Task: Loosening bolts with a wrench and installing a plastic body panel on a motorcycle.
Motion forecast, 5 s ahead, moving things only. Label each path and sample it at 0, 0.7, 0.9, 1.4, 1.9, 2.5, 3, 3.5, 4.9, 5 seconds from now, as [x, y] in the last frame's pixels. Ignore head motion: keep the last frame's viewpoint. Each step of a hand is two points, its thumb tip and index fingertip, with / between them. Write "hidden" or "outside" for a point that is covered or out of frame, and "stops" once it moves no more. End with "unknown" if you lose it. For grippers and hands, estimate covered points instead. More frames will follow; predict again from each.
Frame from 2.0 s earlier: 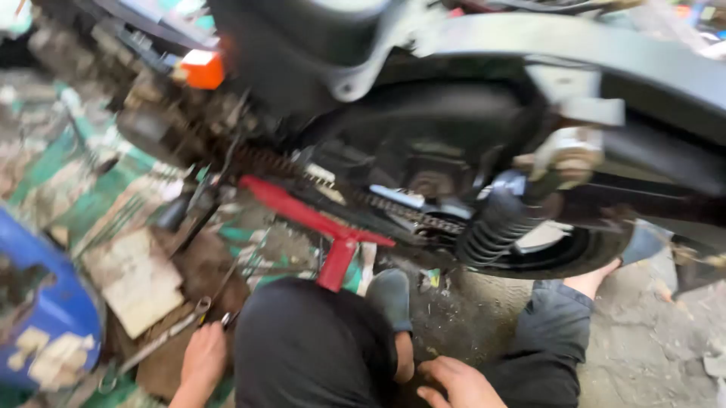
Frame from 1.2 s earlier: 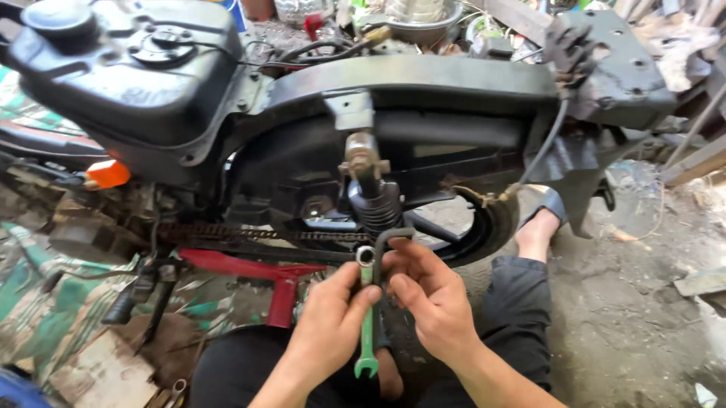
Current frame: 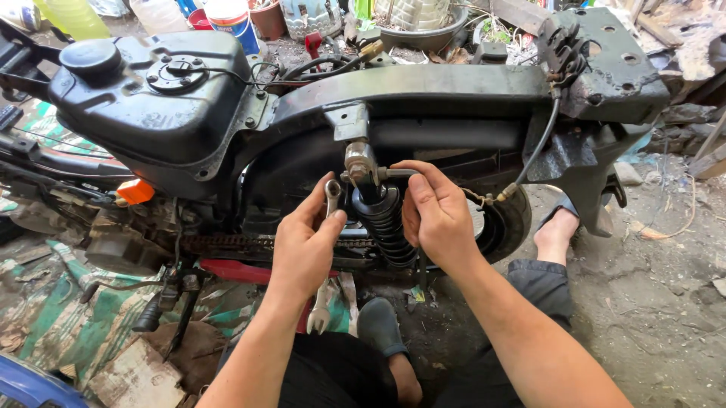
silver combination wrench: [324, 256] [318, 256] [317, 257] [314, 253] [311, 246] [312, 247] [312, 249] [316, 236] [313, 243] [312, 242]
dark L-shaped hex key: [420, 210] [421, 209] [422, 210] [417, 202] [404, 187] [400, 187] [402, 186] [397, 184] [407, 197] [407, 196]
left hand: [341, 216]/[334, 177] [337, 211]/[333, 173] [335, 212]/[333, 175] [335, 211]/[334, 174] [336, 198]/[333, 163] [340, 199]/[337, 164] [346, 196]/[343, 162] [345, 203]/[342, 168] [335, 221]/[338, 231] [332, 219]/[339, 231]
right hand: [418, 178]/[393, 168] [411, 171]/[388, 176] [410, 172]/[385, 177] [402, 176]/[384, 175] [399, 186]/[402, 171] [389, 181]/[384, 165] [391, 182]/[371, 156] [387, 188]/[372, 161] [414, 215]/[403, 250] [413, 214]/[404, 248]

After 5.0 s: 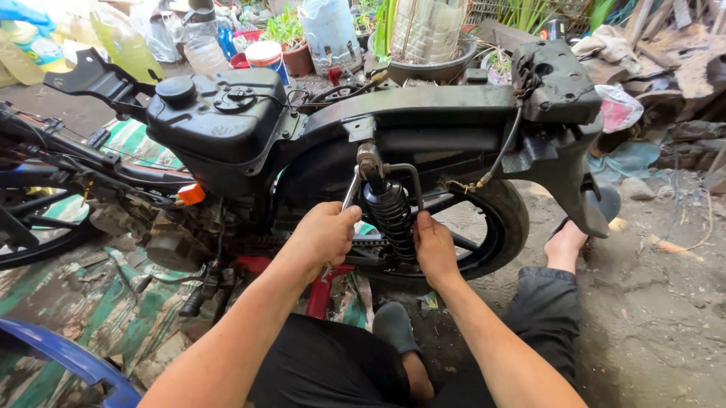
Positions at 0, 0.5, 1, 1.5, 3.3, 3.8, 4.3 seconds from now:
silver combination wrench: [339, 224] [341, 219] [323, 219] [343, 311] outside outside hidden
dark L-shaped hex key: [419, 195] [419, 193] [425, 194] [376, 336] outside hidden hidden
left hand: [355, 209]/[361, 221] [358, 208]/[365, 217] [336, 216]/[348, 206] [363, 312]/[367, 304] outside [237, 401]/[225, 407] [225, 326]/[208, 326]
right hand: [425, 212]/[417, 242] [427, 210]/[414, 247] [425, 215]/[417, 218] [371, 341]/[360, 329] [557, 333]/[547, 340] [517, 317]/[533, 315] [443, 326]/[425, 325]

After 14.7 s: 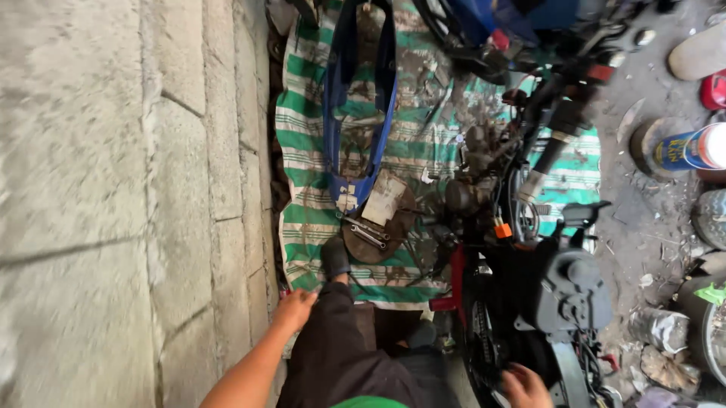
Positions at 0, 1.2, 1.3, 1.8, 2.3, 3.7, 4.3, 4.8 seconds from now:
blue plastic body panel: [360, 102] [345, 134] [345, 133] [345, 104] [346, 128] outside outside outside
left hand: [321, 297]/[309, 293] [335, 171]/[328, 172] [337, 171]/[329, 171] [331, 173]/[325, 168] [323, 251]/[314, 242] outside outside outside
right hand: [482, 358]/[492, 347] [376, 178]/[382, 172] [377, 178]/[382, 171] [383, 194]/[389, 182] [393, 260]/[393, 244] outside outside outside

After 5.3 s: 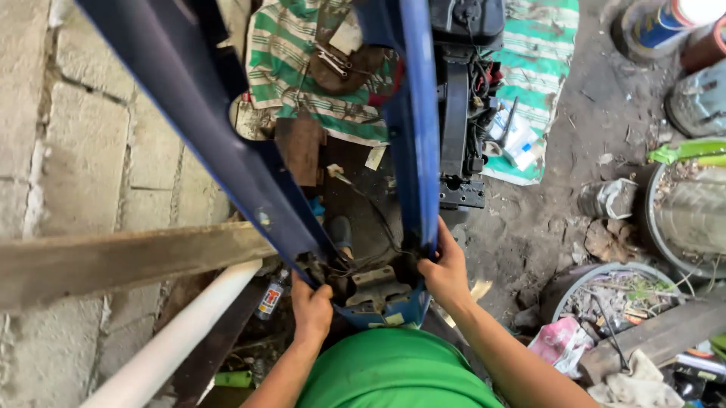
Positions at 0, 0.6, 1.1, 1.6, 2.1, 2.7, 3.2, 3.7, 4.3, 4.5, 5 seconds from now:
blue plastic body panel: [318, 147] [398, 132] [432, 113] [442, 102] [427, 120] [437, 154] [444, 143] [431, 143] [425, 124] [416, 121] [412, 108]
left hand: [326, 288]/[311, 258] [357, 287]/[335, 244] [350, 258]/[344, 214] [326, 249]/[320, 172] [360, 158]/[340, 72] [384, 204]/[360, 154] [398, 189]/[376, 154] [390, 191]/[374, 161] [380, 176]/[371, 162] [374, 189]/[373, 169] [366, 201]/[362, 187]
right hand: [424, 265]/[427, 211] [454, 287]/[470, 242] [445, 288]/[466, 250] [427, 298]/[446, 276] [442, 292]/[460, 263] [466, 319]/[485, 281] [462, 304]/[475, 273] [450, 281]/[459, 275] [452, 262]/[486, 246] [452, 268]/[481, 255] [451, 216]/[498, 218]

